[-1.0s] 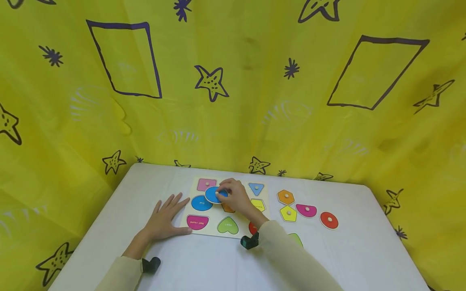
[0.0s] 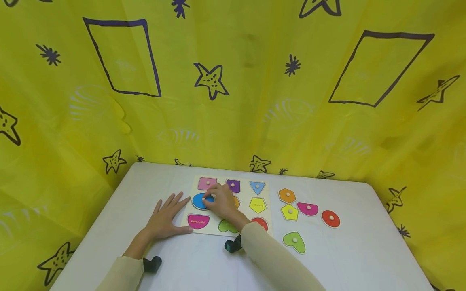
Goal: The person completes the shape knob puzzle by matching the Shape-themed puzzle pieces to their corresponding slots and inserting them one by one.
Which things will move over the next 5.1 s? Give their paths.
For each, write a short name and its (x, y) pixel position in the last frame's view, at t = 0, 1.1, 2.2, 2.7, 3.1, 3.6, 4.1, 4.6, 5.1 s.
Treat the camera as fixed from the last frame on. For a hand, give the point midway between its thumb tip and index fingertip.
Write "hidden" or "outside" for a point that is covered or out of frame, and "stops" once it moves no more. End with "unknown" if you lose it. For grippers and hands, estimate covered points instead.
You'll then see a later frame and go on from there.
right hand: (206, 201) (206, 202) (241, 188) (273, 182) (288, 185) (290, 192) stops

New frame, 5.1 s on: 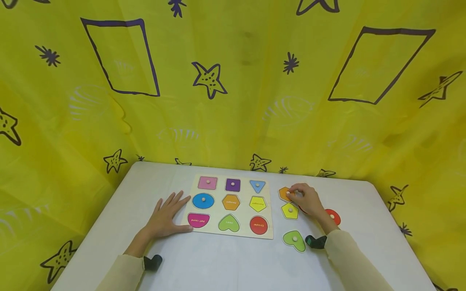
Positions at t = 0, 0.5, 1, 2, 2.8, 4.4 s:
orange hexagon puzzle piece: (286, 194) (286, 194) (282, 188) (257, 186) (237, 195) (231, 202)
right hand: (291, 194) (292, 194) (287, 187) (261, 185) (241, 195) (234, 203)

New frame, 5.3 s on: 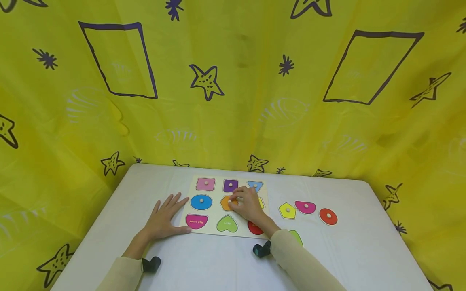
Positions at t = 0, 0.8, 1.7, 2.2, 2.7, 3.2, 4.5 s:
yellow pentagon puzzle piece: (288, 211) (288, 211) (288, 211) (287, 211) (287, 211) (287, 211) (273, 202)
right hand: (232, 204) (252, 199) (290, 205) (290, 209) (291, 210) (291, 210) (275, 202)

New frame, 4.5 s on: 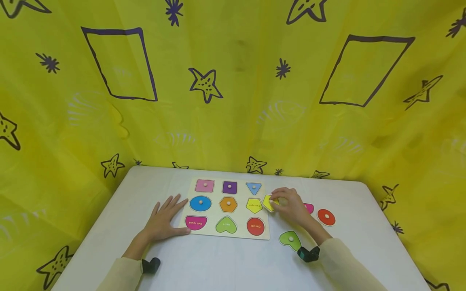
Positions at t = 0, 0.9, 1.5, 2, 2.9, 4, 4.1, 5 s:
yellow pentagon puzzle piece: (271, 203) (255, 204) stops
right hand: (274, 202) (260, 203) (257, 205) (257, 206) (257, 206) (270, 205) (274, 204) (305, 205)

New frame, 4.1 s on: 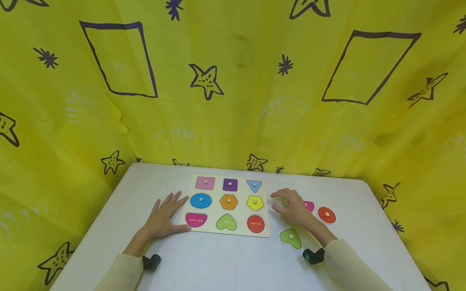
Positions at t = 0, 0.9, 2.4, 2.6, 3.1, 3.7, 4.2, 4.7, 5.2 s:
magenta half-circle puzzle piece: (308, 206) (308, 206) (304, 206) (304, 206) (301, 198) (284, 188) (266, 185) (251, 185) (238, 189)
right hand: (275, 202) (305, 203) (308, 206) (309, 206) (305, 197) (288, 188) (269, 185) (253, 186) (241, 189)

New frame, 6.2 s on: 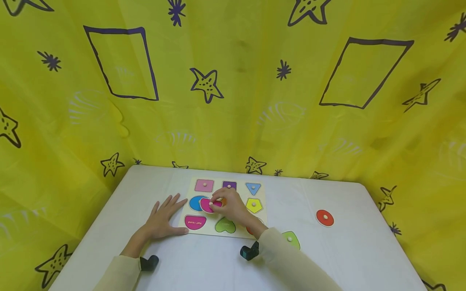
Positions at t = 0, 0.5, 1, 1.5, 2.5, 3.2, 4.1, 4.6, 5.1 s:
magenta half-circle puzzle piece: (210, 205) (200, 215) (195, 220) stops
right hand: (212, 206) (201, 215) (198, 220) (197, 221) (197, 222) (213, 215) (270, 221) (288, 235) (293, 241)

